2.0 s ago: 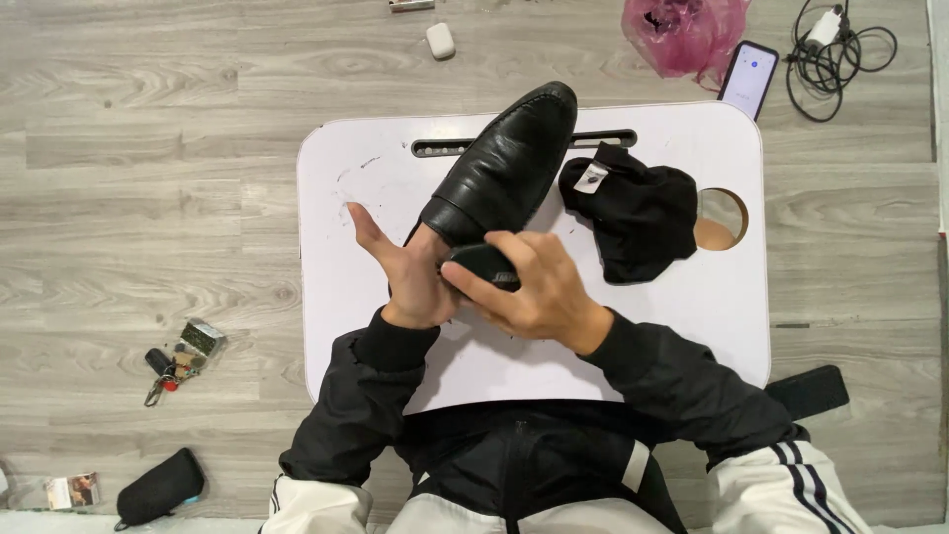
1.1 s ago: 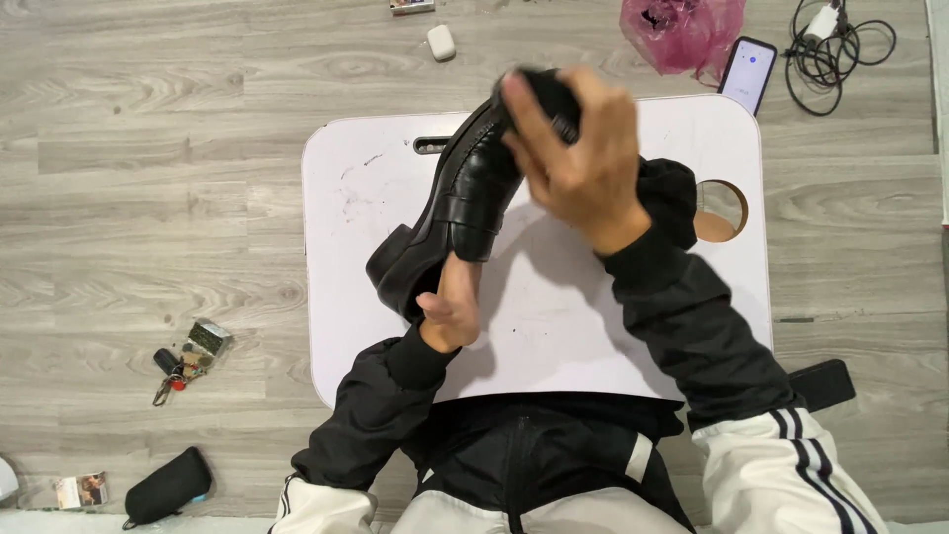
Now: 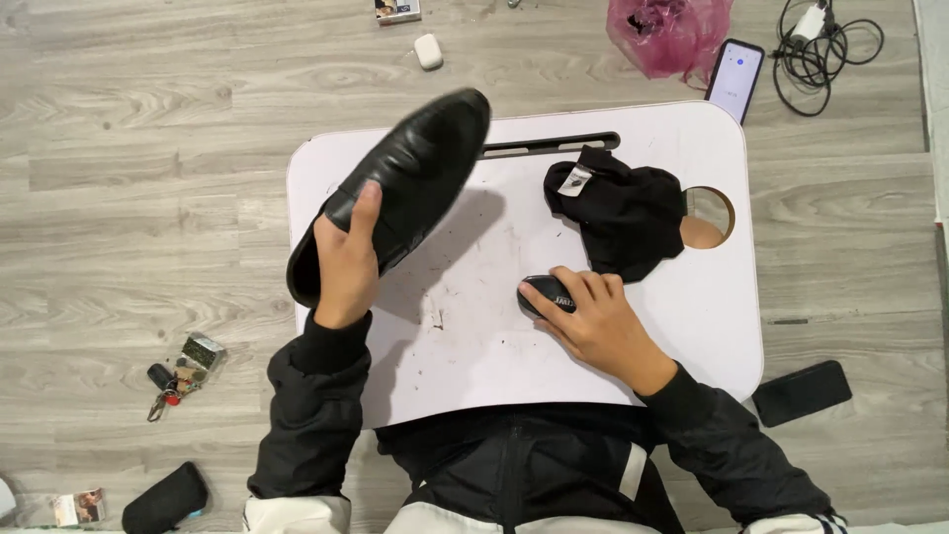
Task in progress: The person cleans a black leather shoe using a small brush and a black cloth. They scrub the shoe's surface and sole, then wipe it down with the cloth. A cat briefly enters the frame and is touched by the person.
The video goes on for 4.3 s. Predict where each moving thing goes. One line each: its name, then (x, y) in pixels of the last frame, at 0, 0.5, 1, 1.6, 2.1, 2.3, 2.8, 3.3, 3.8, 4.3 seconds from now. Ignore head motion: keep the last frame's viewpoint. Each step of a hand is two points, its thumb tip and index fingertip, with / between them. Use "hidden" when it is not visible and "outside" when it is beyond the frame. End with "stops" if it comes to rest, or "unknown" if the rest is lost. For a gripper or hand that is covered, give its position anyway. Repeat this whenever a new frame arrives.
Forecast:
black leather shoe: (397, 190) (420, 215) (428, 208) (427, 207) (436, 181) (419, 196) (413, 202) (432, 198) (452, 179) (437, 197)
black cloth with white tag: (620, 214) (615, 205) (632, 186) (607, 173) (441, 201) (483, 151) (438, 128) (507, 129) (338, 192) (533, 108)
left hand: (369, 184)/(391, 192) (423, 164)/(406, 212) (408, 245)/(368, 208) (388, 241)/(331, 174) (397, 224)/(336, 160) (388, 242)/(330, 172) (392, 246)/(332, 175) (398, 246)/(337, 178) (405, 238)/(344, 190) (401, 246)/(343, 187)
right hand: (533, 318)/(520, 286) (571, 222)/(568, 181) (572, 217)/(587, 177) (577, 185)/(581, 174) (441, 229)/(422, 220) (484, 181)/(476, 163) (465, 179)/(457, 164) (531, 129)/(533, 125) (371, 209)/(368, 200) (540, 108)/(537, 100)

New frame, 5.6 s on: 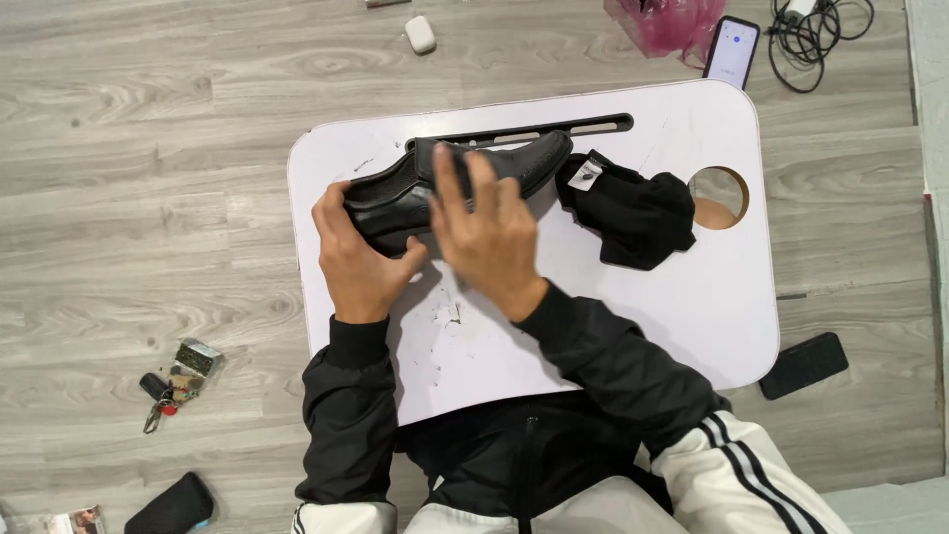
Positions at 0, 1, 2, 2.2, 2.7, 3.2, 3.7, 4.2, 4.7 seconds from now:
black leather shoe: (427, 193) (446, 194) (448, 192) (450, 193) (447, 193) (448, 189) (458, 187) (476, 167) (460, 189)
small black oval shoe brush: (463, 175) (572, 127) (574, 109) (593, 75) (499, 171) (580, 245) (592, 283) stops
black cloth with white tag: (632, 212) (632, 212) (632, 212) (632, 212) (632, 212) (632, 212) (641, 200) (360, 232) (603, 107)
left hand: (411, 242)/(348, 178) (413, 243)/(350, 186) (414, 245)/(349, 180) (415, 247)/(348, 182) (416, 246)/(348, 181) (414, 244)/(344, 182) (423, 244)/(357, 183) (416, 228)/(381, 203) (417, 242)/(361, 191)
right hand: (434, 192)/(438, 144) (552, 134)/(571, 86) (554, 112)/(568, 65) (571, 82)/(595, 25) (473, 186)/(474, 135) (564, 250)/(563, 203) (600, 204)/(601, 168) (378, 217)/(373, 218) (622, 101)/(610, 88)

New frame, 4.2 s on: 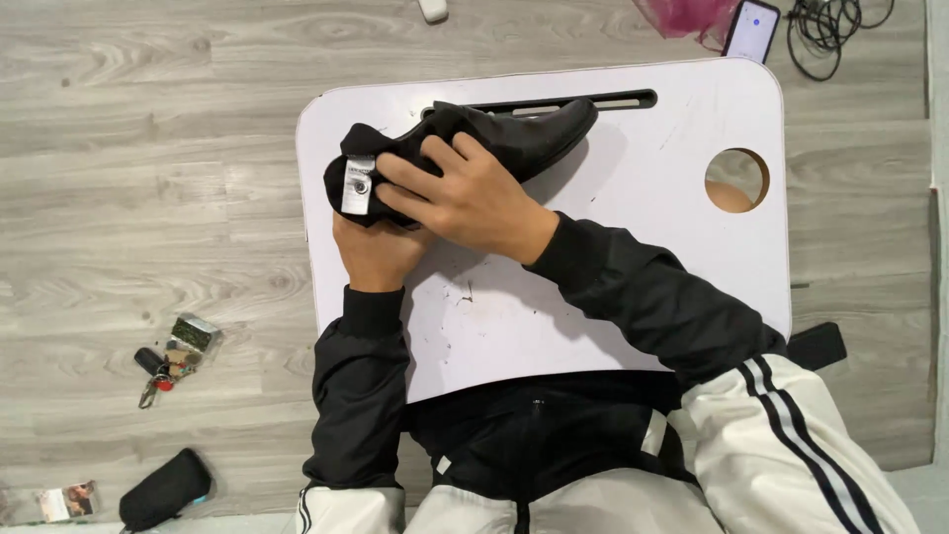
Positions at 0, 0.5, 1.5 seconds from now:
black leather shoe: (489, 144) (472, 165) (507, 178)
black cloth with white tag: (389, 178) (625, 86) (725, 180)
left hand: (423, 203)/(390, 173) (424, 217)/(372, 159) (463, 197)/(425, 129)
right hand: (391, 183)/(385, 184) (636, 89)/(627, 75) (527, 260)/(587, 154)

